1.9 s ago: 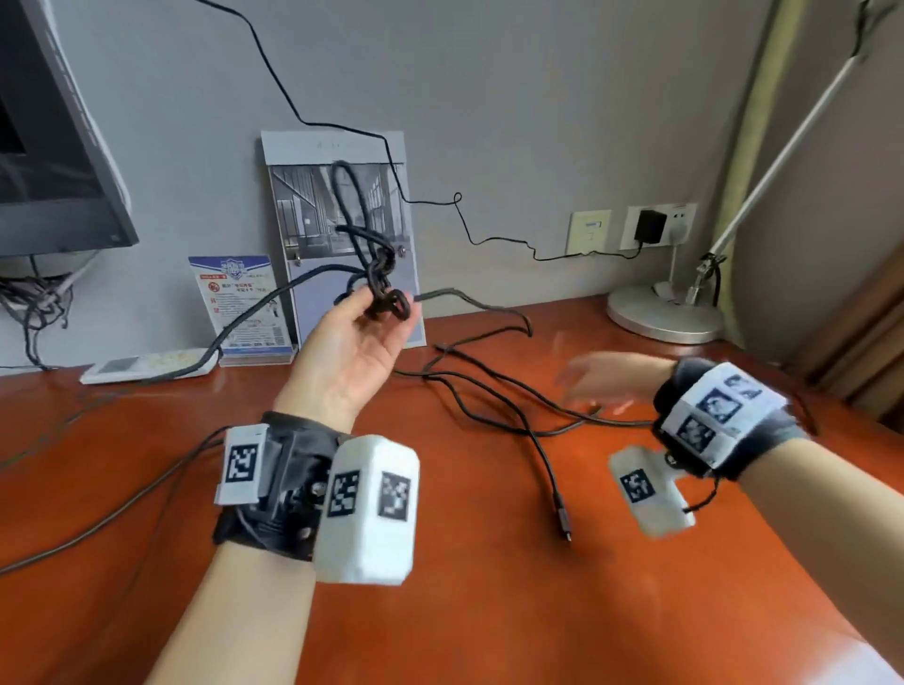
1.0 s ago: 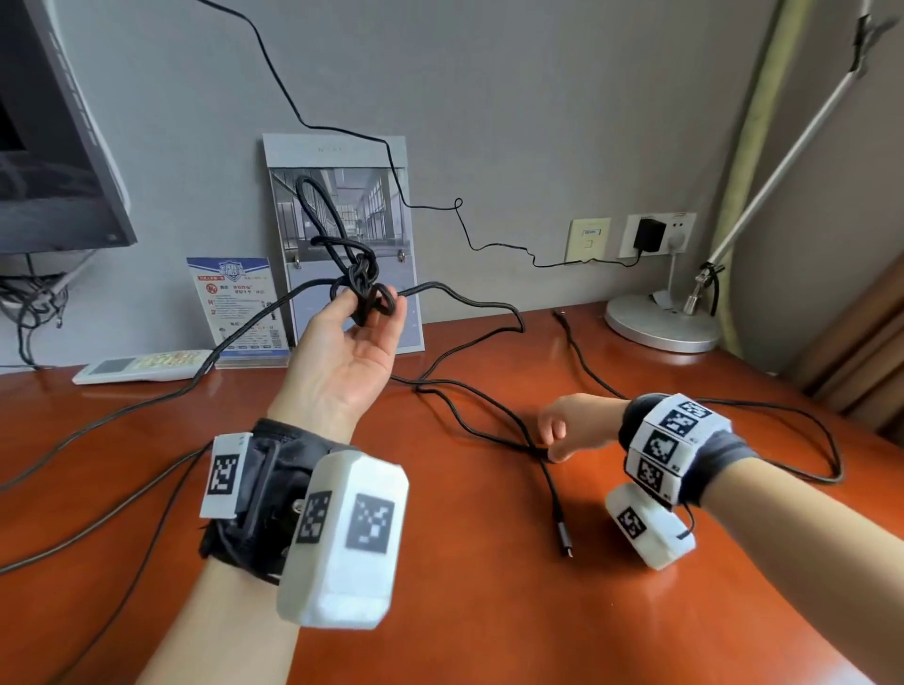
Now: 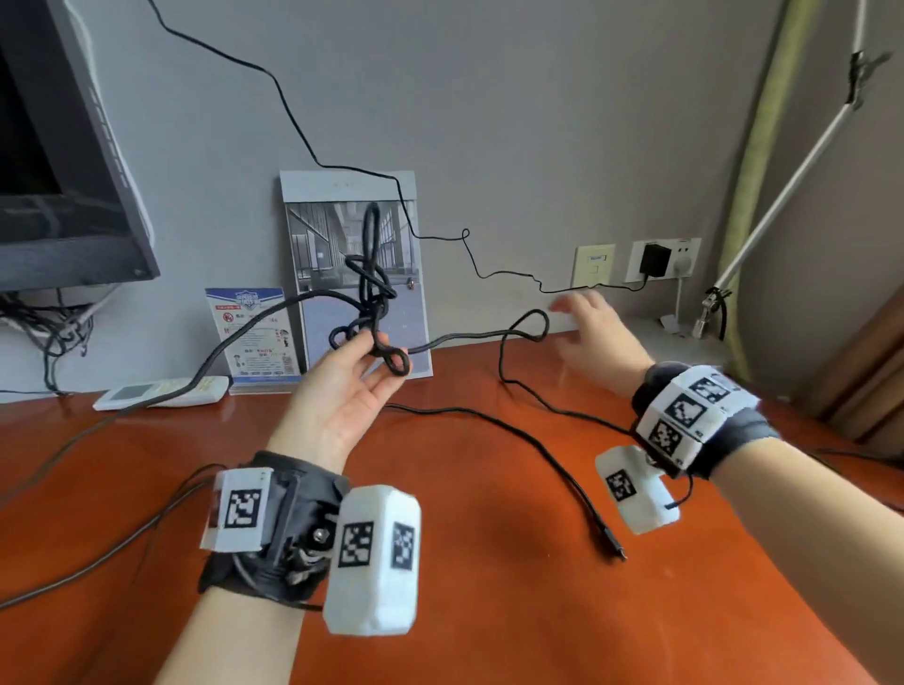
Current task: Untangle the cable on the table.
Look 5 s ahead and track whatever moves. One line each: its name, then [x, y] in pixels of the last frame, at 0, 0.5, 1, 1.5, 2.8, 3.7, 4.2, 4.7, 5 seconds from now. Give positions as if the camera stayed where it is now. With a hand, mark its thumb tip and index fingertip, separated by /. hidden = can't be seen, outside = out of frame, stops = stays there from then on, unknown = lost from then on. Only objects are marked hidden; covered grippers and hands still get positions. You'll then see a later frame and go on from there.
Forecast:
tangled black cable: [374, 308] [407, 310] [428, 321] [411, 354] [421, 384] [429, 337] [428, 348] [410, 384] [435, 416]
left hand: [375, 330]/[379, 332] [404, 334]/[395, 317] [421, 342]/[435, 337] [411, 342]/[430, 344] [392, 341]/[399, 373] [414, 349]/[408, 328] [410, 369]/[411, 336] [396, 378]/[389, 363] [432, 389]/[418, 380]
right hand: [568, 342]/[556, 309] [444, 359]/[439, 359] [446, 334]/[447, 336] [444, 343]/[439, 339] [426, 347]/[436, 380] [483, 388]/[479, 385] [455, 371]/[476, 402] [418, 351]/[403, 353] [430, 361]/[425, 369]

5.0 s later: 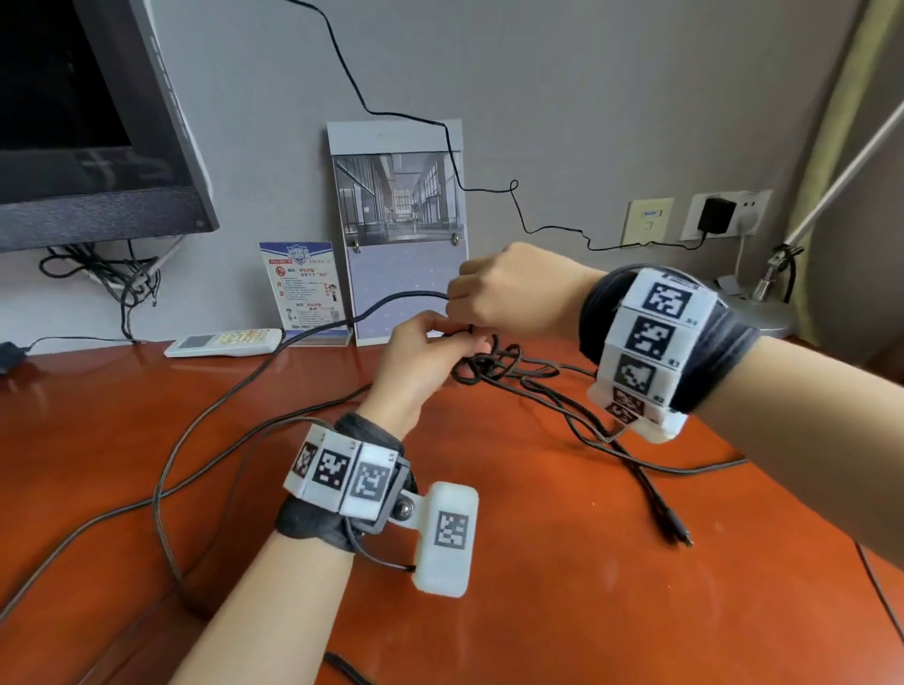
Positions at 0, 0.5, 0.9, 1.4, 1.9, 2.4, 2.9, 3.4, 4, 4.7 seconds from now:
tangled black cable: [486, 364] [498, 361] [504, 360] [504, 367] [520, 389] [498, 378] [469, 361] [472, 379] [465, 386] [434, 411]
left hand: [482, 338]/[469, 329] [471, 347]/[476, 337] [478, 348]/[478, 335] [478, 347]/[486, 338] [495, 370]/[522, 357] [467, 350]/[499, 337] [430, 334]/[459, 319] [444, 342]/[474, 330] [436, 345]/[457, 333] [415, 361]/[443, 375]
right hand: [481, 311]/[477, 317] [495, 294]/[450, 287] [543, 225]/[584, 244] [556, 284]/[546, 317] [631, 243]/[589, 213] [565, 290]/[560, 278] [633, 96]/[639, 86] [514, 321]/[499, 325] [554, 290]/[549, 262] [659, 258]/[632, 209]

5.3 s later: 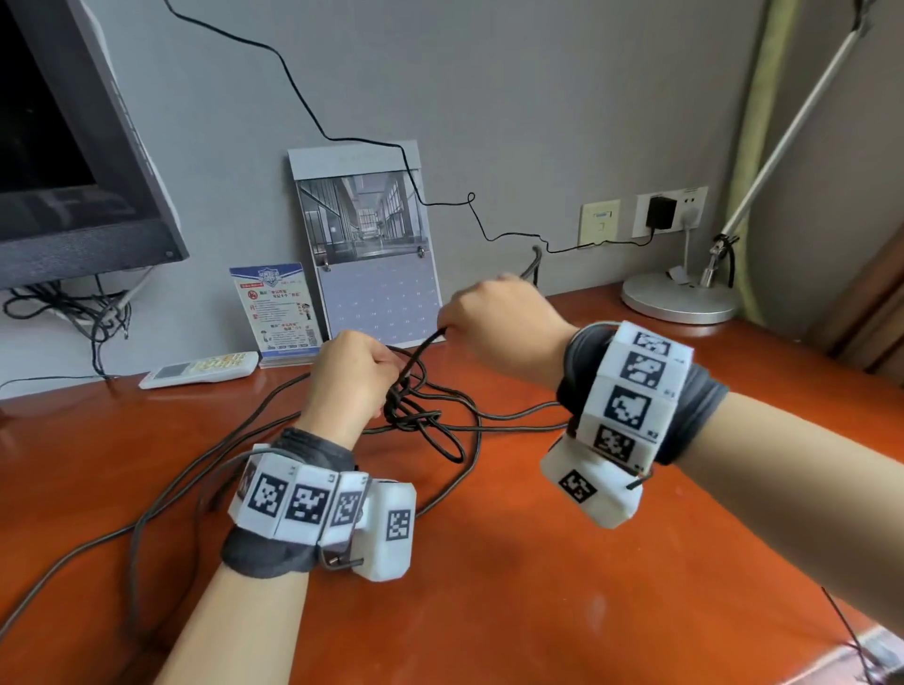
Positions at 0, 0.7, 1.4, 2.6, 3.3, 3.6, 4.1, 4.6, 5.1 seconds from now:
tangled black cable: [405, 403] [417, 398] [408, 367] [395, 362] [399, 370] [355, 371] [348, 388] [335, 384] [344, 387]
left hand: [385, 353]/[407, 356] [393, 354]/[420, 366] [380, 340]/[399, 345] [378, 353]/[396, 338] [362, 348]/[386, 342] [317, 355]/[338, 337] [321, 363]/[342, 349] [305, 356]/[327, 343] [320, 363]/[340, 352]
right hand: [457, 316]/[440, 325] [477, 335]/[443, 301] [474, 303]/[448, 312] [473, 304]/[513, 304] [439, 385]/[471, 395] [534, 365]/[551, 383] [473, 356]/[461, 344] [498, 300]/[469, 296] [604, 238]/[580, 247]

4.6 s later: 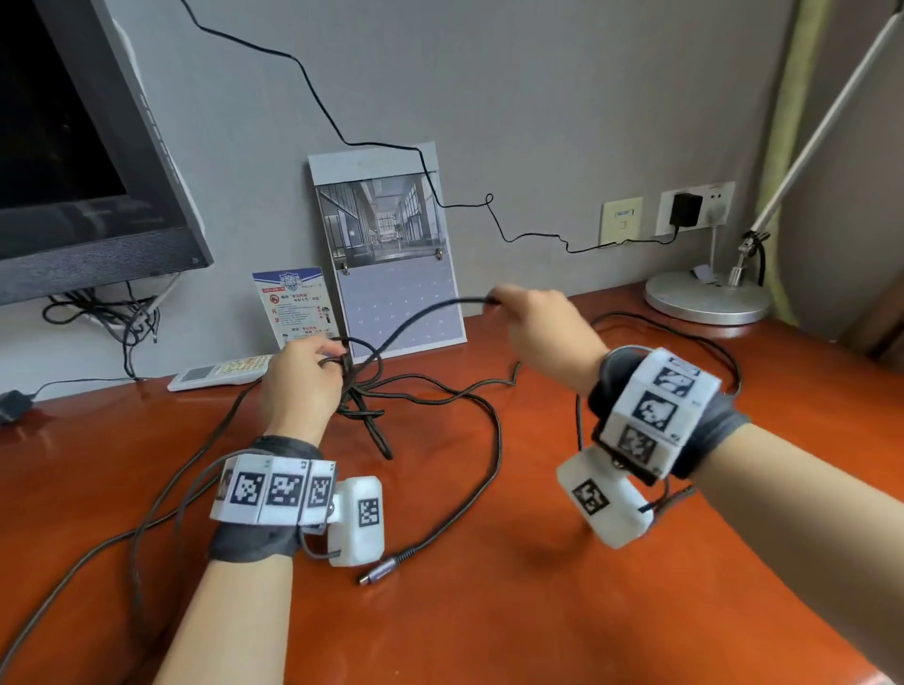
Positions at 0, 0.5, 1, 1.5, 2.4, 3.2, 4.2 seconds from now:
tangled black cable: [355, 388] [363, 391] [417, 407] [454, 391] [433, 363] [430, 362] [475, 390]
left hand: [325, 360]/[346, 348] [339, 367]/[359, 356] [390, 388]/[417, 360] [432, 369]/[447, 350] [397, 363]/[407, 322] [391, 360]/[402, 331] [459, 414]/[472, 376]
right hand: [518, 304]/[487, 300] [627, 239]/[602, 248] [639, 220]/[616, 233] [478, 387]/[500, 392] [667, 332]/[670, 290] [481, 359]/[481, 381] [491, 398]/[477, 389]

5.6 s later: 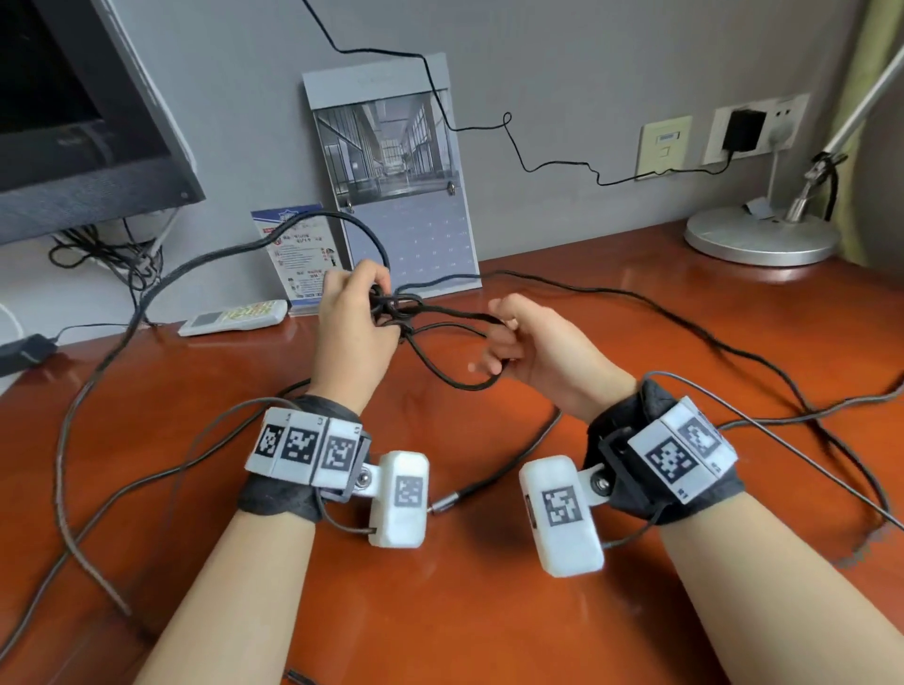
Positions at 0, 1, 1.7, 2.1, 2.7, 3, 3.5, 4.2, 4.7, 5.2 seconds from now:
tangled black cable: [397, 311] [329, 280] [297, 263] [258, 307] [318, 300] [346, 289] [280, 305] [367, 310] [334, 301] [361, 317]
left hand: [386, 326]/[393, 296] [307, 297]/[307, 249] [283, 283]/[272, 228] [256, 316]/[239, 284] [291, 317]/[284, 272] [318, 314]/[322, 258] [281, 324]/[269, 286] [341, 321]/[343, 282] [341, 323]/[334, 291] [341, 322]/[335, 288]
right hand: [482, 310]/[508, 328] [490, 312]/[477, 306] [308, 330]/[335, 356] [479, 207]/[464, 229] [479, 200]/[439, 179] [380, 329]/[404, 332] [547, 159]/[506, 170] [405, 308]/[381, 308] [472, 181]/[422, 184] [410, 286]/[370, 238]

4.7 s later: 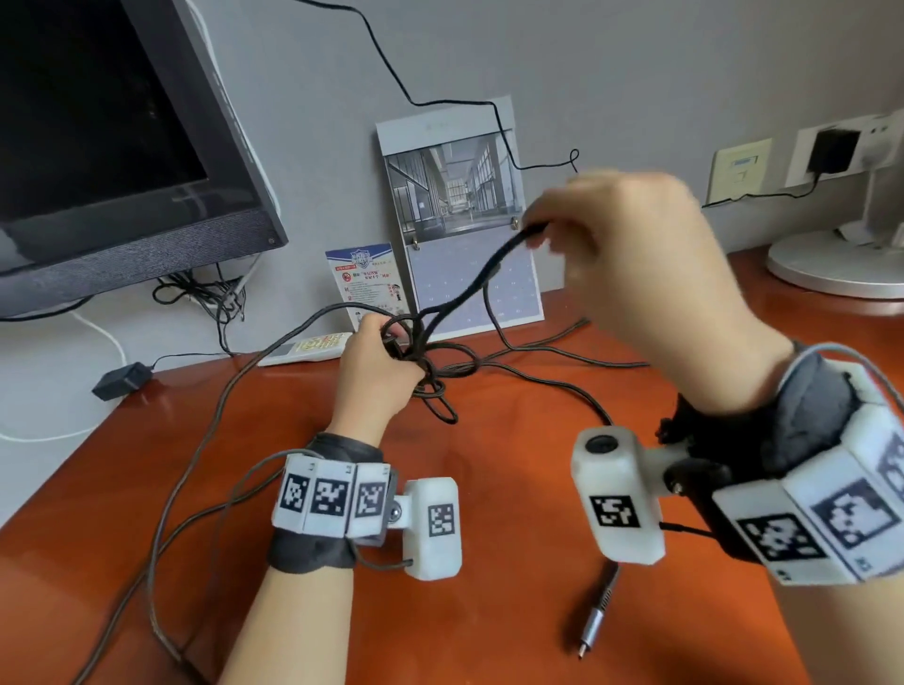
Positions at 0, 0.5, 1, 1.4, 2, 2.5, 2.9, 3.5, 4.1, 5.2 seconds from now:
tangled black cable: [414, 346] [432, 356] [432, 351] [409, 358] [439, 360] [430, 360] [449, 377] [478, 337] [513, 346] [473, 319]
left hand: [413, 363]/[408, 332] [413, 361]/[408, 328] [415, 347]/[414, 330] [393, 369]/[385, 333] [415, 373]/[415, 342] [408, 379]/[407, 341] [439, 375]/[436, 353] [490, 360]/[477, 306] [548, 362]/[494, 311] [507, 308]/[478, 298]
right hand: [563, 235]/[510, 238] [493, 336]/[451, 285] [493, 324]/[469, 350] [672, 148]/[663, 130] [510, 357]/[507, 382] [692, 93]/[655, 108] [684, 247]/[641, 207] [529, 286]/[521, 313] [551, 317]/[585, 333] [630, 251]/[594, 168]

